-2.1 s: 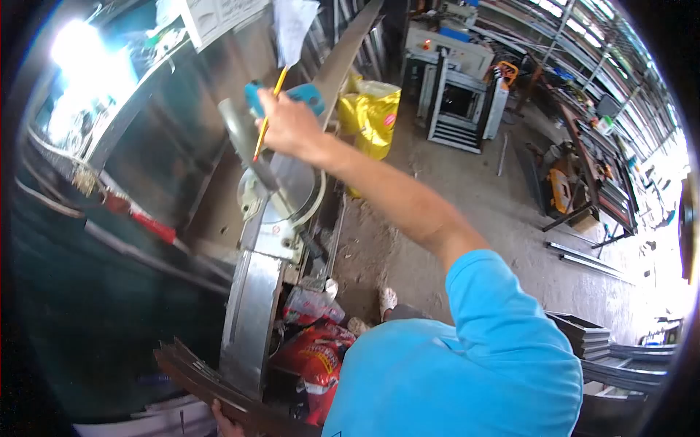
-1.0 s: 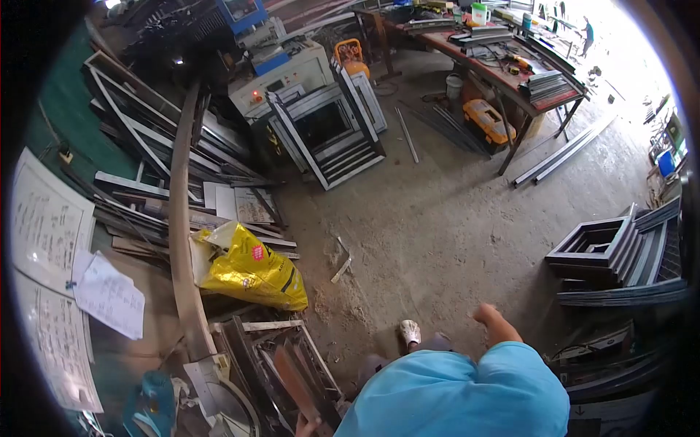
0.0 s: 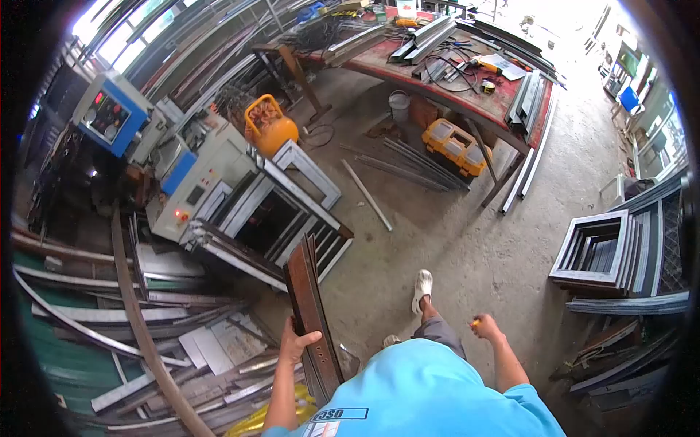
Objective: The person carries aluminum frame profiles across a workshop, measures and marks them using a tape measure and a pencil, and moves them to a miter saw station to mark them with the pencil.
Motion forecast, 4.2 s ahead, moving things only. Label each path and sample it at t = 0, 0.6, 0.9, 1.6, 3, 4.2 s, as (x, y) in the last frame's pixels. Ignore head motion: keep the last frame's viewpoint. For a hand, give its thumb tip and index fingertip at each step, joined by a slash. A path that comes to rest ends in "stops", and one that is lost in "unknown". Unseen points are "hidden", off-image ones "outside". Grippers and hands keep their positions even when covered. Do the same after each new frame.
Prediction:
yellow pencil: (476, 323) (486, 159) (470, 100) (464, 97) (464, 98) hidden
bundle of short brown aluminum profiles: (314, 326) (341, 140) (352, 85) (377, 50) stops
left hand: (321, 335)/(304, 315) (350, 131)/(335, 131) (356, 77)/(346, 79) (381, 38)/(376, 46) (354, 153)/(349, 168) (349, 235)/(354, 240)
right hand: (470, 325)/(472, 325) (480, 161)/(483, 157) (462, 100)/(470, 95) (452, 98)/(470, 94) (452, 99)/(471, 96) (460, 111)/(466, 113)

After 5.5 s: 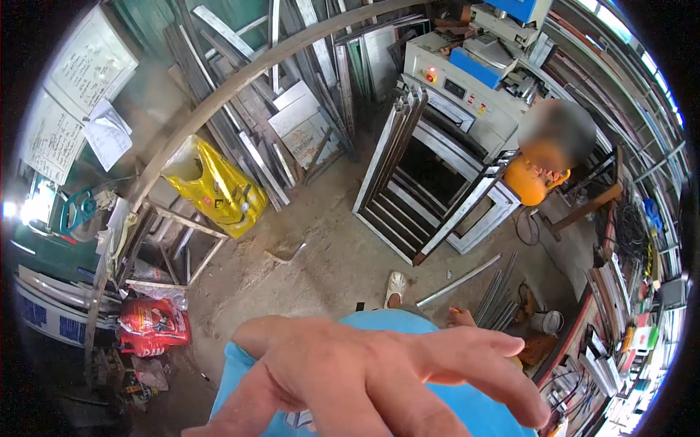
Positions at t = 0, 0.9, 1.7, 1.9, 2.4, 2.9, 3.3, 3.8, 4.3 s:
yellow pencil: (454, 311) (502, 177) (498, 182) (499, 195) (480, 228) (473, 222) (463, 214) (443, 222) (434, 223)
three-sided brown aluminum frame: (413, 197) (413, 197) (412, 205) (410, 208) (400, 220) (391, 220) (391, 216) (412, 222) (404, 234)
left hand: (241, 429)/outside (308, 278)/(301, 277) (290, 319)/(287, 323) (296, 313)/(294, 318) (280, 324)/(282, 327) (268, 315)/(272, 317) (263, 318)/(267, 323) (289, 309)/(291, 313) (277, 298)/(278, 304)
right hand: (448, 307)/(448, 313) (497, 172)/(500, 179) (488, 179)/(498, 179) (485, 188)/(498, 193) (461, 221)/(482, 222) (452, 229)/(472, 221) (448, 233)/(460, 214) (442, 246)/(442, 230) (419, 245)/(420, 235)

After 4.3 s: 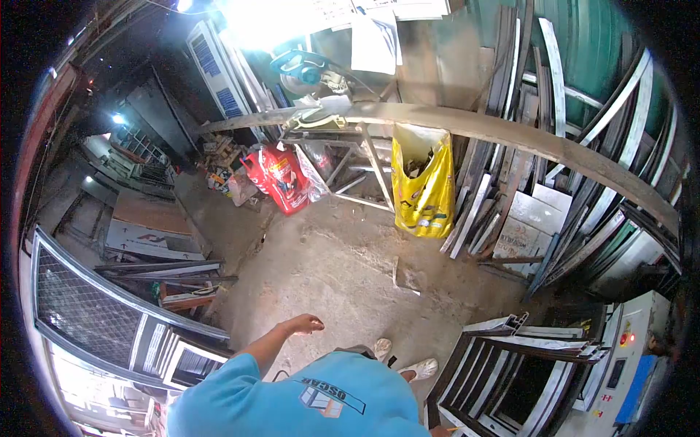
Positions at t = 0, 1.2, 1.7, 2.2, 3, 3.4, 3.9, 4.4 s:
yellow pencil: (451, 430) (451, 349) (435, 323) (423, 303) (426, 289) (431, 282) (447, 275) (455, 275)
three-sided brown aluminum frame: (454, 388) (391, 305) (391, 278) (362, 288) (362, 294) (367, 296) (385, 299) (391, 300)
left hand: (325, 327)/(324, 326) (335, 256)/(338, 262) (345, 222)/(345, 235) (288, 252)/(294, 263) (274, 269)/(292, 276) (279, 262)/(298, 270) (298, 250)/(317, 262) (309, 252)/(325, 265)
right hand: (425, 424)/(438, 420) (434, 365)/(449, 358) (436, 344)/(447, 338) (423, 319)/(425, 316) (421, 299)/(426, 296) (428, 294)/(433, 291) (444, 285)/(449, 280) (453, 286)/(459, 280)

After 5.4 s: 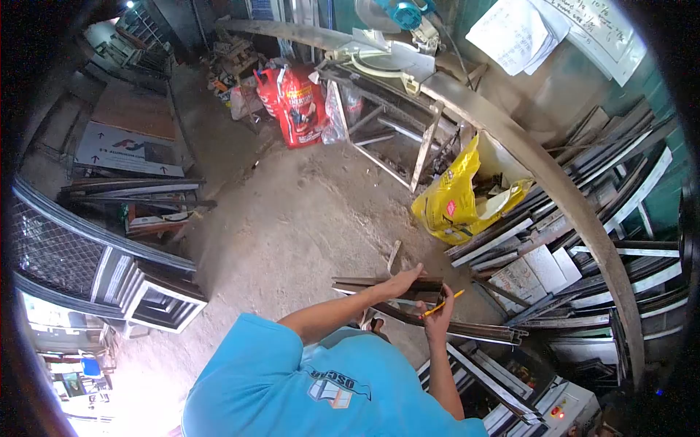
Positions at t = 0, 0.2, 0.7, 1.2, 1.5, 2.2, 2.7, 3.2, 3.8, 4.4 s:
yellow pencil: (442, 304) (446, 305) (444, 318) (424, 326) (341, 322) (162, 281) (112, 259) (143, 304) (179, 343) (197, 345)
three-sided brown aluminum frame: (396, 295) (398, 295) (401, 304) (394, 293) (349, 264) (203, 297) (179, 343) (202, 372) (235, 382) (223, 377)
left hand: (417, 265)/(425, 277) (415, 261)/(424, 274) (341, 306)/(338, 308) (331, 276)/(335, 285) (299, 258)/(320, 260) (188, 351)/(189, 340) (170, 397)/(170, 385) (191, 406)/(191, 400) (226, 412)/(227, 408) (223, 409)/(223, 407)
right hand: (416, 302)/(442, 285) (421, 303)/(447, 286) (419, 315)/(440, 302) (394, 321)/(425, 302) (297, 280)/(332, 249) (130, 247)/(130, 218) (112, 263)/(112, 261) (146, 316)/(145, 313) (181, 348)/(181, 342) (199, 350)/(202, 346)

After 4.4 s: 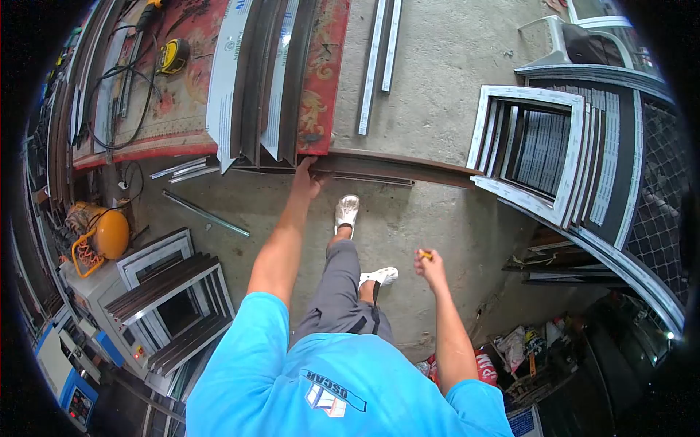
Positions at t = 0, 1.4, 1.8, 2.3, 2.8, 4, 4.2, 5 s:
yellow pencil: (425, 256) (433, 282) (420, 281) (407, 283) (478, 242) (474, 196) stops
three-sided brown aluminum frame: (366, 167) (345, 159) stops
yellow and black tape measure: (172, 57) (174, 50) (181, 198) (393, 287) (468, 250) (466, 202) stops
left hand: (313, 158)/(317, 156) (192, 50)/(163, 57) (200, 203)/(187, 185) (397, 290)/(389, 270) (329, 218)/(331, 218) (313, 161)/(307, 161) (314, 160)/(309, 158) (319, 161)/(318, 158)
right hand: (418, 252)/(419, 250) (420, 276)/(426, 285) (394, 286)/(398, 267) (399, 318)/(383, 270) (467, 266)/(458, 236) (465, 214)/(458, 190) stops

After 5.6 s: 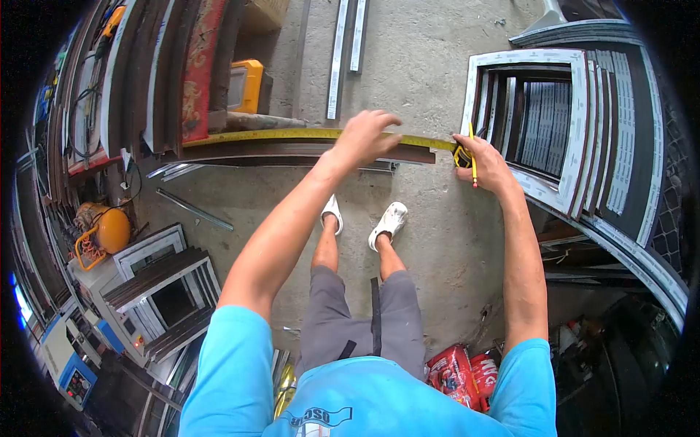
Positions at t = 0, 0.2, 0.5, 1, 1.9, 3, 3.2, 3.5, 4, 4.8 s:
yellow pencil: (472, 155) (478, 153) (484, 154) (472, 151) (468, 158) (465, 169) (462, 168) (454, 169) (453, 169) (457, 160)
yellow and black tape measure: (463, 156) (469, 154) (475, 154) (464, 149) (458, 162) (455, 173) (453, 173) (446, 172) (443, 172) (446, 163)
left hand: (399, 138)/(397, 124) (444, 144)/(442, 133) (449, 149)/(449, 143) (416, 139)/(421, 133) (390, 159)/(387, 148) (334, 144)/(330, 143) (334, 144)/(329, 142) (328, 145)/(324, 142) (327, 148)/(323, 145) (324, 138)/(319, 133)
right hand: (462, 172)/(460, 136) (467, 171)/(466, 136) (474, 169)/(475, 138) (463, 162)/(462, 132) (460, 178)/(452, 147) (456, 184)/(451, 154) (453, 184)/(449, 154) (448, 184)/(441, 155) (446, 185)/(440, 155) (449, 175)/(443, 144)

